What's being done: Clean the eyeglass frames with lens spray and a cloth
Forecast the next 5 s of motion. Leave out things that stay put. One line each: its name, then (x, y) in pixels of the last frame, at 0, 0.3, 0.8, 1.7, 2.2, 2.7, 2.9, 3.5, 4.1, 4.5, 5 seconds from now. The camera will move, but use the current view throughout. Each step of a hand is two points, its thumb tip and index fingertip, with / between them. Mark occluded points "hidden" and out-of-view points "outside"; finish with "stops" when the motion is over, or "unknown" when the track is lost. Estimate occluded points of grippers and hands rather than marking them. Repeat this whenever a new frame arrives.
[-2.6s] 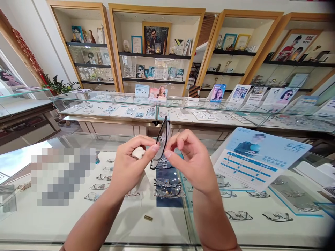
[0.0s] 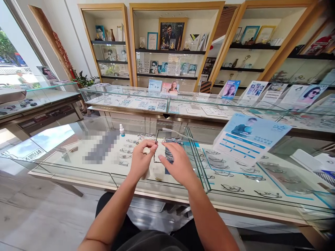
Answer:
black-rimmed eyeglasses: (158, 144) (158, 146) (150, 142) (173, 128) (178, 126) (168, 130) (169, 130) (165, 132) (172, 129) (173, 129) (171, 130)
small white lens spray bottle: (122, 130) (122, 130) (122, 130) (122, 130) (136, 130) (154, 129) (153, 129) (157, 131) (160, 134) (135, 123) (120, 130)
cream cleaning cloth: (146, 159) (145, 163) (137, 167) (129, 149) (126, 141) stops
left hand: (156, 145)/(156, 149) (155, 149)/(154, 154) (148, 146)/(149, 149) (124, 131)/(116, 128) unknown
right hand: (161, 154)/(160, 145) (151, 158)/(151, 150) (147, 151)/(145, 148) (171, 132)/(168, 131) (175, 129)/(171, 130) (168, 132)/(166, 137) (169, 131)/(168, 136) (165, 134)/(164, 139) (172, 129)/(171, 133) stops

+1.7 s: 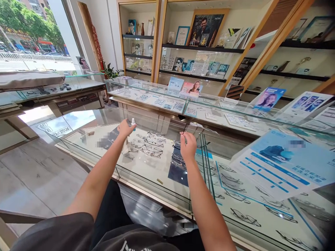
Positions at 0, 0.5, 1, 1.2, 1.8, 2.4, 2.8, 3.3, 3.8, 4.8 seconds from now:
black-rimmed eyeglasses: (185, 132) (191, 131) (179, 133) (181, 133) (175, 135) (184, 133) stops
small white lens spray bottle: (133, 124) (146, 126) (165, 129) (163, 129) (167, 132) (170, 136) (146, 119) (132, 124) (134, 123) (136, 124)
cream cleaning cloth: (134, 146) (133, 136) (133, 136) (133, 136) (133, 136) (133, 136) (133, 136) (133, 136) (133, 136) (127, 143)
right hand: (183, 136)/(179, 134) (188, 134)/(183, 134) (178, 135)/(176, 140) (180, 135)/(178, 140) (175, 137)/(173, 142) (184, 133)/(182, 136) (187, 133)/(184, 136) (184, 134)/(182, 137) stops

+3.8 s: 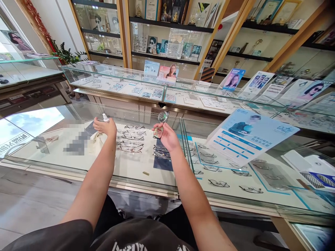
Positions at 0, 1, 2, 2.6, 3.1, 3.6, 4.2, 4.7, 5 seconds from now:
cream cleaning cloth: (96, 140) (96, 146) (131, 144) (148, 129) (148, 129) (151, 128) (149, 128) (152, 131) (151, 132)
left hand: (109, 120)/(100, 118) (96, 142)/(94, 138) (129, 118)/(129, 119) (146, 117)/(145, 113) (150, 126)/(139, 113) (154, 127)/(144, 114) (152, 122)/(145, 112) (155, 128)/(152, 119) (156, 127)/(153, 128)
right hand: (162, 124)/(160, 128) (162, 125)/(160, 128) (162, 125)/(160, 129) (161, 126)/(159, 130) (164, 125)/(162, 128) (167, 122)/(166, 124) (165, 123)/(163, 126) (166, 123)/(165, 127) (168, 123)/(166, 126)

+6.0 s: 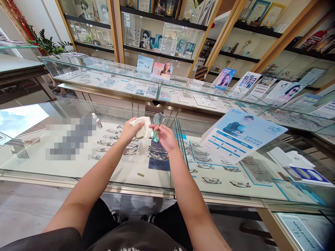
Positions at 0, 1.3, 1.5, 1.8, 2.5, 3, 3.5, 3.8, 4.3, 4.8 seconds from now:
cream cleaning cloth: (143, 129) (144, 143) (150, 141) (150, 139) (151, 139) (150, 141) (154, 137) (151, 136) (155, 136) (147, 130)
left hand: (146, 122)/(142, 124) (150, 135)/(150, 137) (153, 136)/(149, 136) (154, 134)/(142, 130) (155, 132)/(145, 135) (158, 132)/(156, 138) (159, 135)/(157, 137) (157, 131)/(155, 134) (157, 132)/(158, 136) (152, 126)/(155, 132)

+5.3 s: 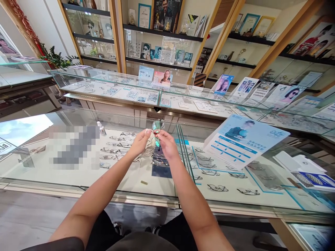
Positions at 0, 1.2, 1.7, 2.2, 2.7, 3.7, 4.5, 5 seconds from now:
black-rimmed eyeglasses: (157, 133) (152, 139) (154, 138) (152, 138) (152, 139) (154, 139) (153, 140) (151, 139)
left hand: (152, 130)/(150, 138) (148, 127)/(150, 134) (152, 134)/(151, 132) (155, 136)/(154, 133) (156, 137)/(152, 136) (153, 138)/(154, 133) (148, 130)/(148, 136) (154, 135)/(148, 135)
right hand: (158, 134)/(157, 137) (151, 140)/(152, 142) (154, 138)/(154, 141) (152, 139)/(153, 142) (152, 141)/(152, 144) (155, 140)/(155, 142) (153, 140)/(154, 143) (150, 140)/(151, 143)

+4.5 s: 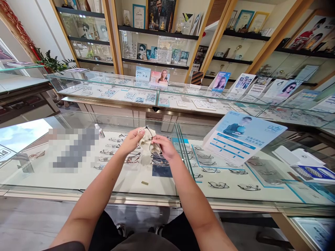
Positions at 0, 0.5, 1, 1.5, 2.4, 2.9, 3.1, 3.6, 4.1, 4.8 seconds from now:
black-rimmed eyeglasses: (151, 140) (149, 140) (147, 139) (158, 131) (153, 130) (150, 125) (154, 126) (157, 124) (152, 117) (154, 113)
cream cleaning cloth: (147, 141) (144, 136) (142, 135) (137, 130) hidden hidden hidden hidden hidden hidden
left hand: (146, 131)/(146, 136) (152, 136)/(146, 136) (136, 124)/(140, 133) (139, 122)/(140, 131) (149, 134)/(149, 133) (145, 131)/(144, 106) (149, 131)/(149, 113) (146, 132)/(144, 114) (140, 125)/(133, 105) (142, 119)/(133, 98)
right hand: (151, 140)/(152, 143) (148, 140)/(149, 143) (148, 140)/(149, 144) (160, 131)/(160, 135) (160, 129)/(162, 133) (156, 125)/(160, 132) (160, 125)/(163, 133) (160, 136)/(163, 118) (162, 130)/(169, 112) (168, 124)/(177, 104)

